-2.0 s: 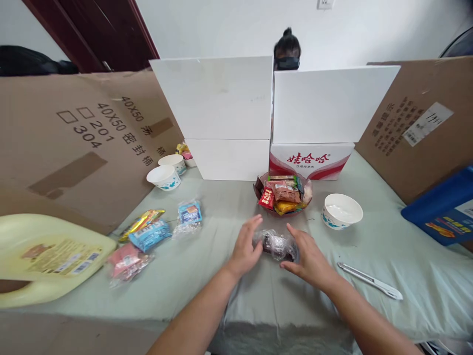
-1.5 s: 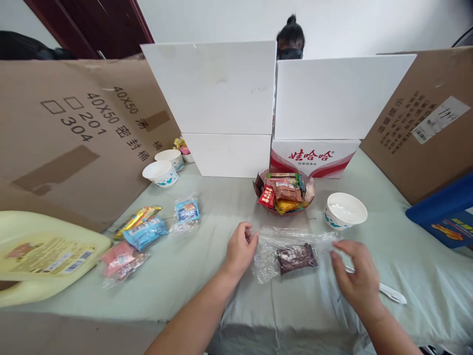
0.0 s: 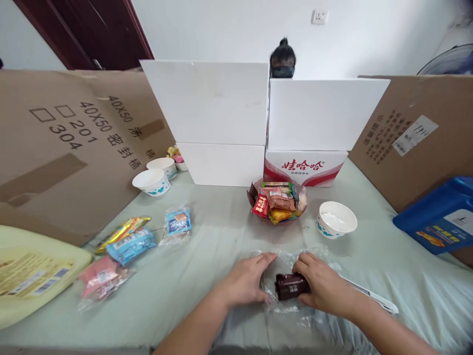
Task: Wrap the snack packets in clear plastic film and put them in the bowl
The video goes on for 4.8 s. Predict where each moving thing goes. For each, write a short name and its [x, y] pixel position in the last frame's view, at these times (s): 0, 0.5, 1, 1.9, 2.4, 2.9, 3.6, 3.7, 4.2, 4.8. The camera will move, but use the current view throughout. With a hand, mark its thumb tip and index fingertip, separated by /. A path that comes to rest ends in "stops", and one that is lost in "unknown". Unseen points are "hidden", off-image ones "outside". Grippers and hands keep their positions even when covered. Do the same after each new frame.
dark brown snack packets: [292, 286] [287, 255] [306, 226] [291, 193] stops
clear plastic film sheet: [292, 286] [286, 274] [292, 273] [281, 269] [283, 279] [279, 281] [269, 276] [270, 278] [271, 297] [269, 292]
left hand: [270, 304]/[279, 258] [270, 305]/[275, 261] [270, 304]/[276, 264] [250, 257]/[262, 251] [254, 277]/[265, 268] [266, 308]/[277, 295] [226, 337]/[235, 294] [224, 350]/[235, 314] [226, 291]/[225, 300] [229, 265]/[229, 259]
right hand: [304, 295]/[295, 276] [301, 259]/[287, 249] [300, 228]/[297, 219] [312, 317]/[308, 290] [314, 272]/[312, 257] [299, 269]/[296, 256] [323, 353]/[310, 287] [321, 341]/[311, 298] [320, 298]/[313, 292] [314, 289]/[310, 272]

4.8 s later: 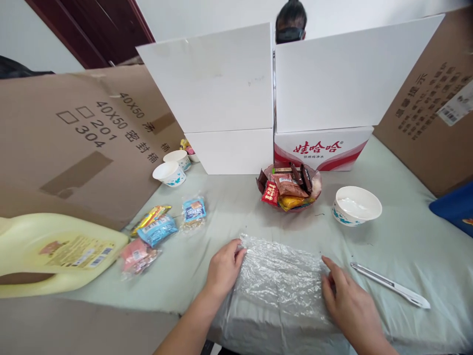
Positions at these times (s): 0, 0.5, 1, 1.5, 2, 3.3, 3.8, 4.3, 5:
clear plastic film sheet: [281, 276] [289, 286] [279, 281] [283, 288] [289, 272] [291, 267] [316, 307] [315, 293] [307, 271]
left hand: [241, 249]/[242, 243] [293, 305]/[300, 272] [259, 280]/[258, 248] [235, 314]/[240, 313] [248, 254]/[249, 255] [262, 259]/[258, 240] [316, 313]/[315, 269] [307, 299]/[310, 293] [290, 264]/[298, 262]
right hand: [328, 277]/[324, 259] [338, 276]/[332, 261] [301, 291]/[305, 256] [331, 337]/[321, 319] [334, 277]/[331, 273] [317, 318]/[321, 277] unknown

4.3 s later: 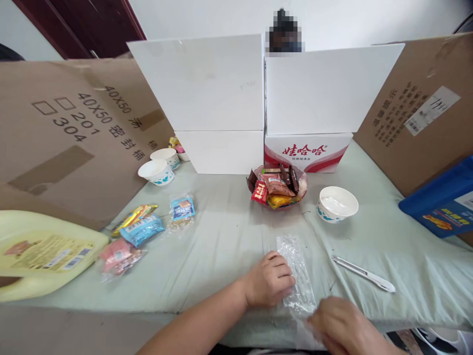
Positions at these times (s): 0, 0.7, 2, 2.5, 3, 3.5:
clear plastic film sheet: [299, 284] [292, 265] [295, 272] [298, 267] [294, 260] [287, 262]
left hand: [292, 290]/[294, 285] [277, 258]/[284, 256] [288, 271]/[293, 264] [286, 272]/[293, 269] [286, 266]/[294, 263] [281, 260]/[287, 255]
right hand: [317, 332]/[309, 335] [290, 242]/[287, 237] [302, 315]/[295, 293] [309, 285]/[298, 286] [298, 249]/[295, 248] [282, 281]/[284, 247]

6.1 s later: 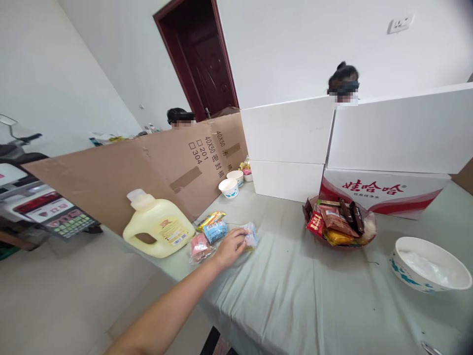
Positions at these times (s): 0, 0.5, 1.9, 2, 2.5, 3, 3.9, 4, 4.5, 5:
blue and yellow snack packets: [248, 238] [266, 240] [333, 289] [334, 290] [331, 287] [331, 287] [311, 236] [314, 207] [333, 201] [329, 200]
clear plastic film sheet: [247, 242] [265, 242] [330, 288] [323, 284] [331, 283] [331, 291] [318, 296] [320, 294] [321, 290] [328, 307]
left hand: [245, 243]/[249, 242] [261, 235]/[258, 236] [306, 268]/[305, 272] [294, 264]/[291, 268] [307, 274]/[308, 268] [303, 331]/[303, 335] [311, 230]/[311, 226] [313, 207]/[310, 198] [338, 204]/[336, 195] [300, 288]/[306, 284]

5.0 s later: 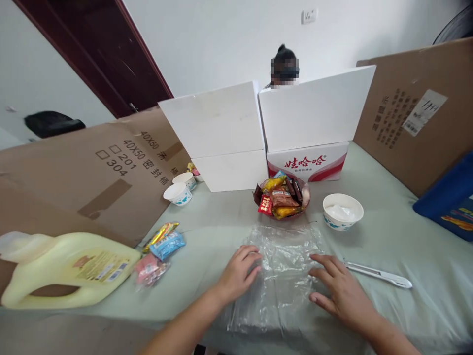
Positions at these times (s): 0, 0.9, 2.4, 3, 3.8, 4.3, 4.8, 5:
clear plastic film sheet: [279, 273] [279, 279] [273, 272] [277, 267] [280, 266] [282, 282] [290, 283] [284, 276]
left hand: [257, 267]/[263, 262] [241, 268]/[244, 271] [231, 300]/[240, 286] [234, 261]/[239, 259] [275, 277]/[273, 251] [268, 281]/[269, 268] [289, 321]/[303, 306] [282, 321]/[282, 280]
right hand: [309, 295]/[309, 277] [319, 286]/[313, 285] [318, 308]/[308, 285] [318, 264]/[317, 265] [282, 290]/[278, 256] [325, 330]/[313, 303] unknown

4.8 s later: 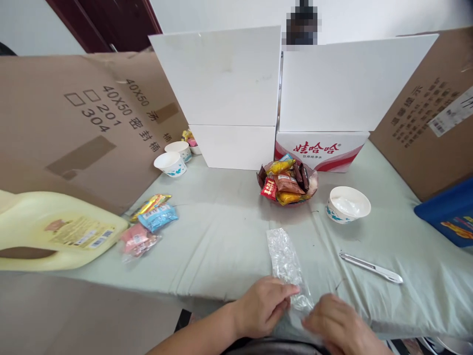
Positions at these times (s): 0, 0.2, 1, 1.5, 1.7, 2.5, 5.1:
clear plastic film sheet: [288, 269] [283, 262] [280, 262] [275, 252] [284, 276] [274, 258] hidden
left hand: [285, 304]/[300, 292] [278, 303]/[281, 266] [270, 260]/[273, 257] [274, 260]/[281, 249] [278, 268]/[283, 259] [263, 258]/[275, 236] [214, 210]/[220, 203]

